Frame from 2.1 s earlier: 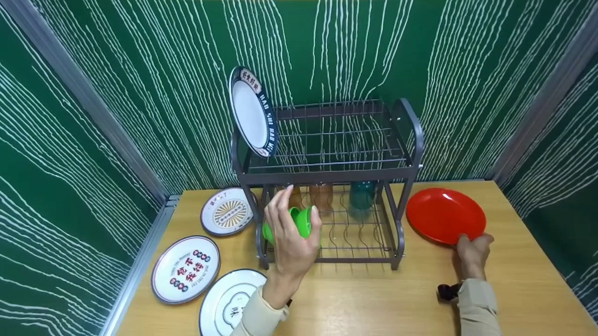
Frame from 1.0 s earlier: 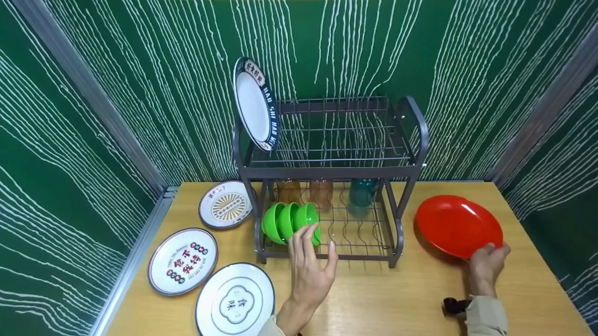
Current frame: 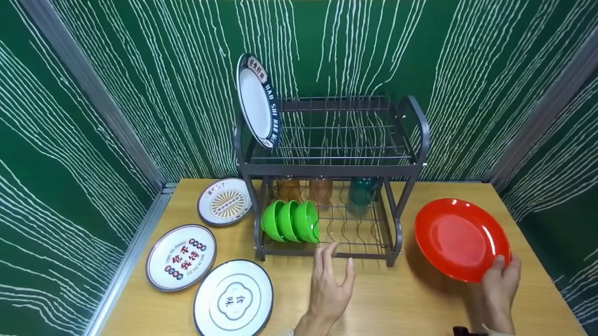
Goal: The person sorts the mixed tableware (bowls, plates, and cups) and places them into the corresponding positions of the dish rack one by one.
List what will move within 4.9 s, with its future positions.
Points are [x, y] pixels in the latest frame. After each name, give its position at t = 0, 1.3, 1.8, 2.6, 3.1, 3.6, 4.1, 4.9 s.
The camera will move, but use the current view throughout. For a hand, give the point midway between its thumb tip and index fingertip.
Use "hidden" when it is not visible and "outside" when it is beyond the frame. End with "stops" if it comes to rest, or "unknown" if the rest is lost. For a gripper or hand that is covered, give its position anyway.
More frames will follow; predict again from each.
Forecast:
red plate: [462, 240] [434, 257] [418, 264] [400, 270] [392, 273] [378, 275] [355, 268] [326, 241]
left hand: [357, 250] [381, 249] [393, 246] [382, 259] [372, 265] [361, 272] [340, 266] [314, 249]
right hand: [515, 250] [487, 250] [473, 249] [450, 250] [441, 255] [434, 259] [424, 265] [424, 249]

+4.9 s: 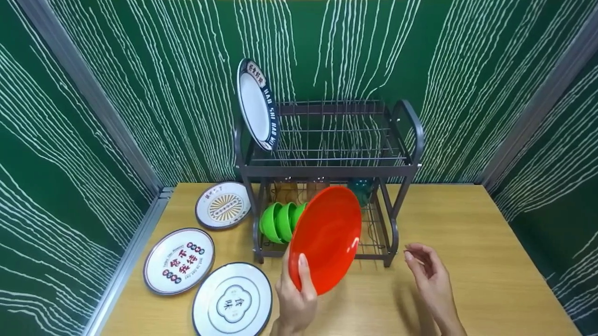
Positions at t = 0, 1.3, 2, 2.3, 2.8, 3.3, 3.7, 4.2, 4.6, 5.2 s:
red plate: [325, 240] [308, 192] [300, 164] [292, 148] [284, 123] [276, 92] [275, 89] [275, 96] [277, 100] [273, 104]
left hand: [314, 248] [297, 209] [292, 183] [286, 169] [278, 143] [276, 108] [277, 101] [280, 105] [284, 109] [286, 109]
right hand: [420, 248] [404, 221] [400, 210] stops

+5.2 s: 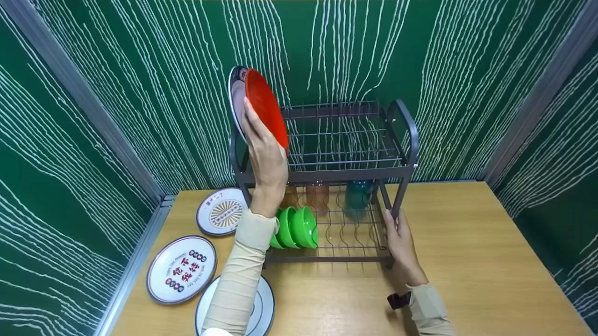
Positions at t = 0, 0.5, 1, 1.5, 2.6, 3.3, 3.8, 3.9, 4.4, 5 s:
left hand: [279, 115] [280, 115] [282, 111] [287, 126] [261, 202] [229, 258] [215, 286] [214, 290] [213, 301] [213, 315]

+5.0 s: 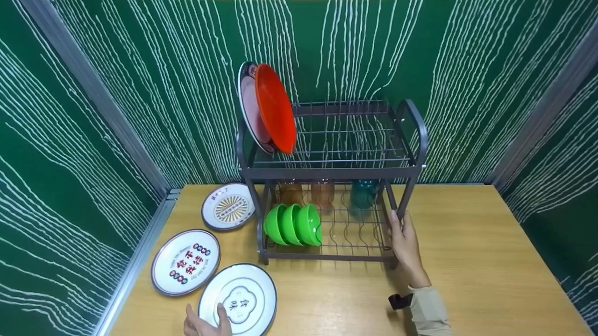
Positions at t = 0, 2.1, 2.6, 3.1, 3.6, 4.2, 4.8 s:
white plate with blue rim and flower outline: [238, 303] hidden [249, 311] [264, 308] [281, 304] [303, 299] [317, 293]
right hand: [404, 211] [404, 213] [410, 215] [412, 232] [408, 247] [376, 269] [348, 297]

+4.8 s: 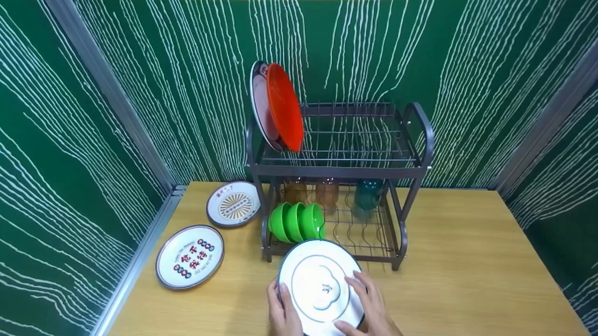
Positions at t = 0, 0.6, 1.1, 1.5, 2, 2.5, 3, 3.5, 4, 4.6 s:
white plate with blue rim and flower outline: [321, 288] [332, 285] [335, 285] [339, 284] [343, 280] [344, 274] [347, 268] [353, 259] [358, 252] [366, 236]
left hand: [293, 277] [304, 274] [308, 271] [316, 267] [317, 260] [295, 245] [280, 228] [271, 217] [269, 205] [279, 200]
right hand: [351, 295] [334, 314] [338, 318] [345, 317] [354, 313] [362, 298] [366, 292] [370, 288] [377, 279] [387, 267]

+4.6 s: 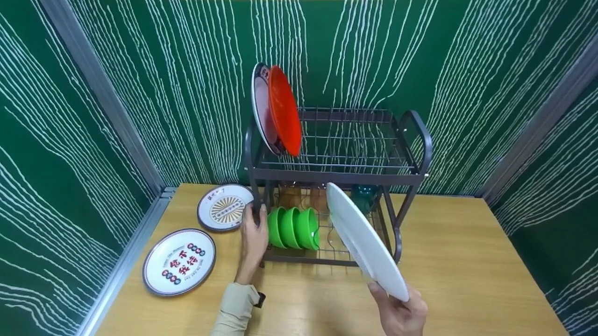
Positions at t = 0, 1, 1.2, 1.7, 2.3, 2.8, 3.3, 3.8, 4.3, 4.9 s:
white plate with blue rim and flower outline: [366, 242] [372, 183] [365, 174] [353, 147] [338, 117] [324, 106] [323, 107] [320, 106] [316, 106] [307, 104]
right hand: [386, 273] [390, 213] [382, 202] [368, 176] [352, 147] [333, 127] [330, 121] [327, 119] [321, 118] [313, 117]

